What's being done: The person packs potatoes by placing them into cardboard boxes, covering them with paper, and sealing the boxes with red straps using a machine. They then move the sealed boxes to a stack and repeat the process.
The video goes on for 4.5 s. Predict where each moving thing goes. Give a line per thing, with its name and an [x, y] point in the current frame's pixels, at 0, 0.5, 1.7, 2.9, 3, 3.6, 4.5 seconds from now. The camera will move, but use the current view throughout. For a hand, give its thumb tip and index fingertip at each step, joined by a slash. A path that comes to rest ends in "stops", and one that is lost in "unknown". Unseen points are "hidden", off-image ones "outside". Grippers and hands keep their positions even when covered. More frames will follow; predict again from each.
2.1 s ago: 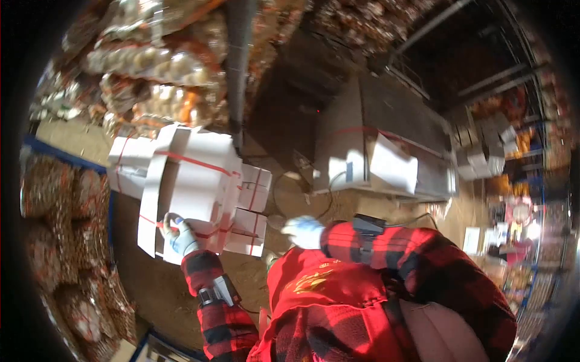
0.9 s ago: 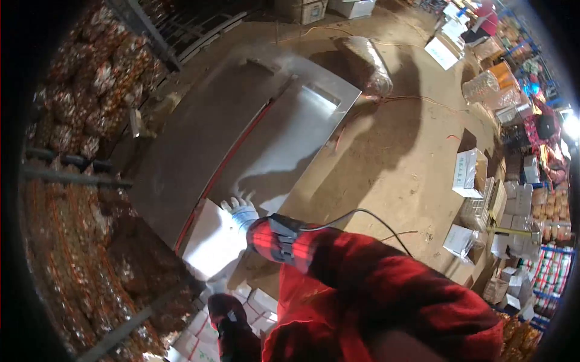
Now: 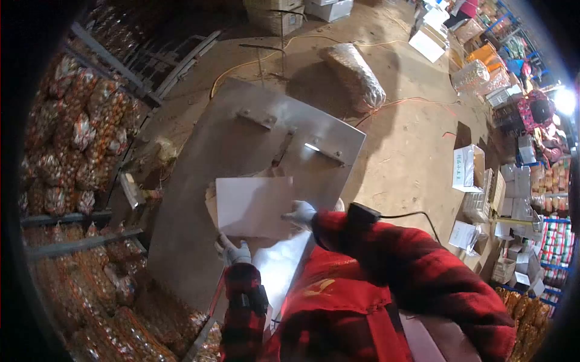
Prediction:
grey metal strapping machine: [254, 195] [255, 174] [287, 181] [285, 197] [284, 209] [265, 209] [304, 228]
stack of white and brown cardboard sheets: [254, 207] [253, 207] [253, 230] stops
left hand: [241, 243]/[219, 233] [292, 173]/[275, 161] [352, 158]/[345, 162] [375, 182]/[375, 198] [368, 170]/[371, 184] [371, 174]/[376, 182] [403, 249]/[400, 250]
right hand: [286, 213]/[288, 204] [342, 132]/[344, 128] [370, 151]/[374, 149] [294, 89]/[287, 89] [248, 89]/[240, 86] [217, 104]/[210, 97] [289, 107]/[292, 100]

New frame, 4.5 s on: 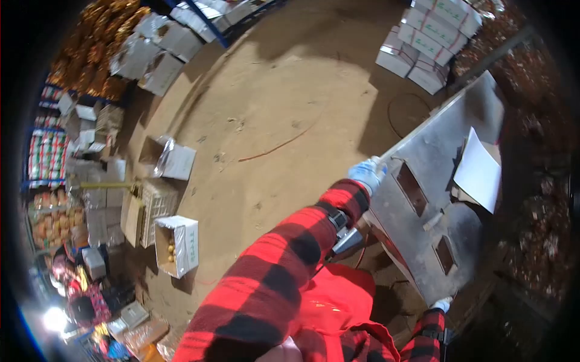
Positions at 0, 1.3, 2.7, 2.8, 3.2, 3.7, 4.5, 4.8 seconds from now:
grey metal strapping machine: [444, 186] [401, 97] [246, 76] [238, 76] [278, 90] [275, 88] [277, 87] [270, 91]
left hand: [385, 167]/[378, 164] [347, 18]/[345, 26] [240, 7]/[245, 10] [232, 8]/[237, 11] [218, 16]/[223, 20] [216, 18]/[222, 22] [220, 16]/[224, 20] [228, 20]/[229, 24]
right hand: [451, 296]/[442, 302] [330, 206]/[320, 220] [163, 144]/[165, 155] [155, 144]/[157, 154] [108, 137]/[109, 139] [114, 94]/[115, 93] [108, 106]/[109, 106] [116, 132]/[117, 134]

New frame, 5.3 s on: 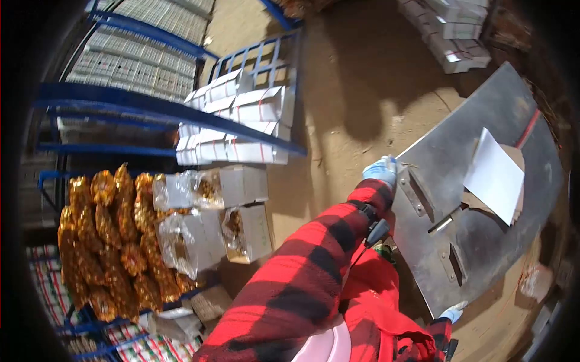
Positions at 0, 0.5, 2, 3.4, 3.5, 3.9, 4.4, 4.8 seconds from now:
grey metal strapping machine: [476, 190] [477, 193] [429, 253] [435, 243] [435, 242] [425, 246] [419, 249] [425, 237]
left hand: [393, 158]/[388, 163] [392, 151]/[388, 159] [314, 298]/[316, 293] [259, 244]/[261, 247] [263, 238]/[266, 241] [291, 180]/[293, 181] [429, 117]/[432, 104] [445, 128]/[439, 121]
right hand: [467, 301]/[467, 307] [458, 307]/[454, 311] [422, 359]/[431, 358] [315, 327]/[324, 324] [314, 321]/[323, 319] [323, 318]/[329, 322] [310, 313]/[314, 300] [323, 314]/[326, 306]

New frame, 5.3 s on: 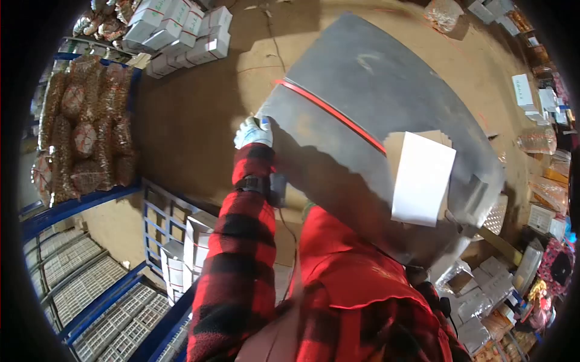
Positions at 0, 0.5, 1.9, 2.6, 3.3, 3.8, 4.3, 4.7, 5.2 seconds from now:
grey metal strapping machine: [381, 145] [392, 162] [381, 148] stops
stack of white and brown cardboard sheets: [422, 178] [422, 178] [352, 224] [301, 183] [306, 180] [296, 175] [300, 169] [283, 165] [289, 167]
left hand: [265, 119]/[250, 120] [330, 192]/[319, 177] [323, 193]/[320, 185] [264, 160]/[265, 152] [266, 169]/[267, 160] [265, 162]/[264, 155] [278, 149]/[270, 130] [316, 160]/[318, 142] [324, 164]/[327, 154]
right hand: [413, 262]/[409, 264] [441, 262]/[437, 266] [383, 261]/[392, 244] [340, 182]/[354, 162] [335, 198]/[340, 171] [335, 217]/[331, 184] [343, 172]/[345, 169] [326, 180]/[330, 165] [338, 153]/[344, 142]

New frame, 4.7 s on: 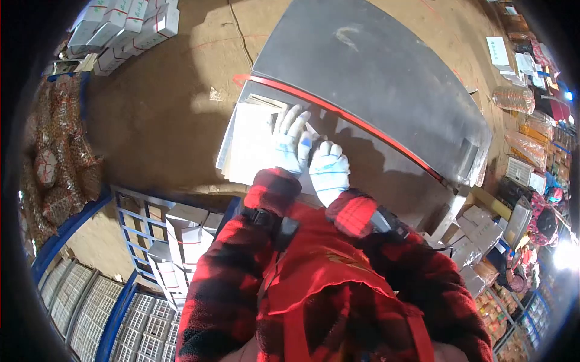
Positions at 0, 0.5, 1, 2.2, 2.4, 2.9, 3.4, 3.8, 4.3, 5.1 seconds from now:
stack of white and brown cardboard sheets: [270, 148] [275, 148] [273, 141] [286, 156] stops
left hand: [311, 137]/[310, 115] [318, 139]/[319, 128] [312, 136]/[313, 112] [261, 173]/[257, 158] [244, 247]/[240, 236] [317, 306]/[317, 301] [354, 303]/[353, 300] [360, 314]/[365, 310] [332, 343]/[331, 344] [334, 329]/[331, 327]
right hand: [323, 158]/[326, 140] [334, 125]/[340, 112] [316, 123]/[322, 106] [357, 195]/[368, 171] [360, 221]/[360, 208] [325, 256]/[319, 254] [306, 310]/[304, 307] [303, 339]/[294, 344] [327, 340]/[325, 342] [319, 332]/[317, 330]

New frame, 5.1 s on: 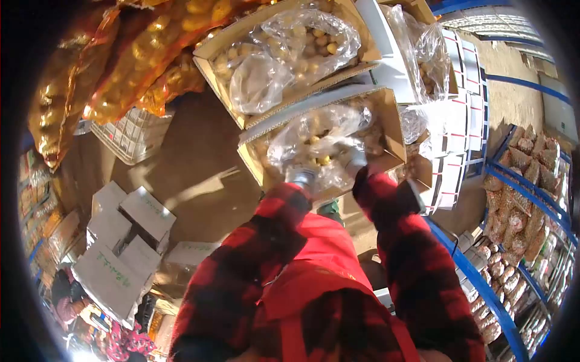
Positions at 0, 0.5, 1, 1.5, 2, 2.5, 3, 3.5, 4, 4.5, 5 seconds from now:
open box of potatoes with plastic liner: [322, 145] [322, 145] [324, 146] [315, 149] [309, 226] [362, 301] [372, 357] [364, 359] [362, 354] stops
left hand: [318, 183]/[316, 170] [308, 192]/[308, 179] [273, 177]/[264, 183] [250, 179]/[244, 180] [221, 213]/[217, 199] [350, 299]/[346, 278] [385, 351]/[386, 347] outside [388, 351]/[387, 350] [385, 350]/[386, 350] outside
right hand: [344, 150]/[342, 142] [335, 186]/[339, 173] [397, 135]/[407, 131] [392, 151]/[400, 152] [399, 290]/[399, 290] [371, 344]/[367, 341] outside outside outside outside [359, 357]/[360, 358]

